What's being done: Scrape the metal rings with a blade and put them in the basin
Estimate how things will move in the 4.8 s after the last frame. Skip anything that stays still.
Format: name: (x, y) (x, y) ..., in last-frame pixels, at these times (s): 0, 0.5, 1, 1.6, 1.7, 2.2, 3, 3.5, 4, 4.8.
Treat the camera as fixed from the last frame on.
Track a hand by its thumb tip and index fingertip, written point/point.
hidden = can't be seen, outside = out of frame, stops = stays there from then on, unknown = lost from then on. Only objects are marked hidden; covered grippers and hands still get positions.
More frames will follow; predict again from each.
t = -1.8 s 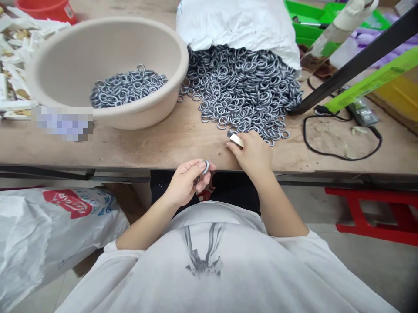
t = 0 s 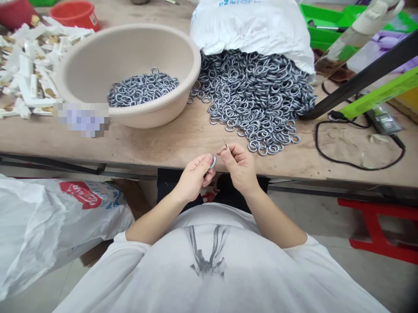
white-handled scraping blade: (228, 149) (216, 165) (224, 163) (233, 147) (232, 150) (237, 145) (222, 158) (218, 168) (226, 155) (248, 144)
first handful of metal rings: (212, 163) (208, 164) (210, 175) (203, 172) (202, 173) (202, 177) (209, 172) (208, 167) (210, 170) (189, 143)
single metal ring: (233, 148) (233, 148) (233, 148) (229, 153) (228, 153) (225, 157) (213, 166) (210, 160) (212, 166) hidden
left hand: (216, 154)/(210, 170) (212, 152)/(205, 167) (216, 160)/(211, 176) (212, 159)/(210, 165) (214, 159)/(207, 167) (215, 160)/(212, 169) (219, 160)/(210, 171) (216, 157)/(207, 168) (216, 165)/(209, 178) (196, 132)/(189, 145)
right hand: (221, 152)/(220, 157) (210, 167)/(214, 175) (213, 165)/(214, 162) (232, 151)/(234, 149) (227, 154)/(233, 152) (226, 148)/(225, 157) (215, 161)/(216, 159) (214, 170)/(215, 177) (219, 158)/(221, 160) (239, 144)/(240, 153)

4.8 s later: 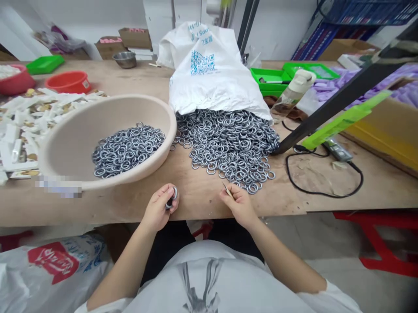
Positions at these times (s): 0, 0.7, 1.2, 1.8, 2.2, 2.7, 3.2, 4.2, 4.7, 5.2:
white-handled scraping blade: (228, 191) (229, 194) (230, 194) (239, 184) (252, 156) (258, 154) (222, 155) (217, 156) (214, 163) (224, 154)
first handful of metal rings: (172, 197) (179, 199) (111, 158) hidden hidden hidden hidden hidden hidden hidden
left hand: (177, 188)/(173, 198) (182, 188)/(187, 192) (128, 145)/(131, 148) (189, 160)/(191, 152) (207, 173)/(200, 154) (201, 158)/(200, 159) (209, 145)/(209, 164) (210, 152)/(205, 165) (210, 152)/(204, 164) (208, 155)/(206, 167)
right hand: (219, 193)/(222, 199) (221, 193)/(226, 202) (221, 193)/(224, 201) (233, 181)/(233, 192) (252, 157)/(249, 150) (257, 153)/(252, 147) (211, 152)/(212, 159) (206, 153)/(209, 158) (204, 161)/(214, 173) (212, 156)/(221, 155)

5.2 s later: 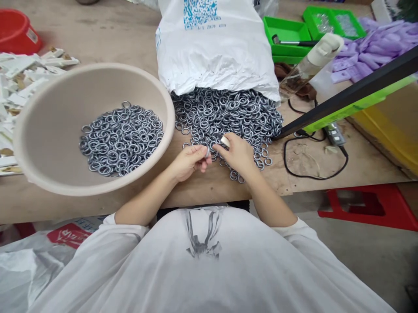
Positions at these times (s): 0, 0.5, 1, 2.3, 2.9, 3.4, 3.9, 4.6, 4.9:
white-handled scraping blade: (225, 141) (220, 144) (220, 142) (212, 150) (217, 147) (221, 145) (212, 154) (210, 157) (226, 145)
second handful of metal rings: (207, 153) (194, 155) (204, 152) (188, 149) (202, 164) (200, 161) (199, 159) (200, 159) (201, 163)
left hand: (212, 151)/(208, 159) (200, 142)/(203, 147) (210, 147)/(204, 155) (190, 139)/(195, 140) (212, 150)/(214, 162) (211, 150)/(205, 158) (208, 148)/(202, 156) (210, 151)/(202, 155) (213, 154)/(205, 160)
right hand: (213, 144)/(221, 142) (207, 141)/(209, 151) (209, 142)/(207, 144) (208, 154)/(213, 152) (207, 146)/(210, 149) (211, 142)/(211, 149) (204, 154)/(212, 162) (201, 157)/(211, 165) (217, 142)/(224, 155)

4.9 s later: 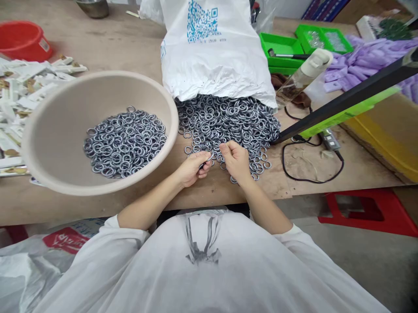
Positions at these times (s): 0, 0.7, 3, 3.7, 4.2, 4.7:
white-handled scraping blade: (227, 148) (217, 155) (216, 158) stops
right hand: (219, 144)/(225, 158) (206, 155)/(210, 154) (209, 159)/(208, 156) stops

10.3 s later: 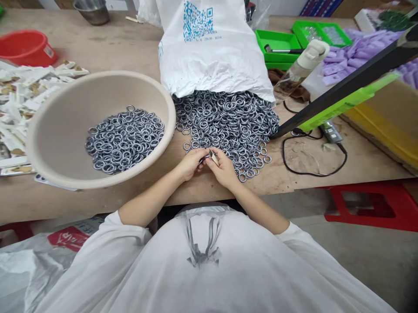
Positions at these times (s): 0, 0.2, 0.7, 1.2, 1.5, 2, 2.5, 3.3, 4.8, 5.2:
white-handled scraping blade: (214, 157) (214, 157) (215, 157) (215, 157) (215, 157) (214, 159) (230, 155) (241, 154) (219, 145) (210, 152)
left hand: (209, 151)/(207, 157) (209, 151)/(207, 157) (209, 151)/(207, 157) (209, 151)/(207, 157) (209, 151)/(207, 157) (209, 152)/(206, 158) (208, 148)/(205, 155) (207, 146)/(204, 154) stops
right hand: (207, 160)/(207, 151) (207, 159)/(206, 151) (207, 159)/(207, 151) (207, 159)/(207, 151) (207, 159)/(206, 151) (207, 161)/(207, 152) (222, 151)/(220, 147) (250, 135)/(233, 141) (213, 143)/(214, 152) (205, 153)/(211, 160)

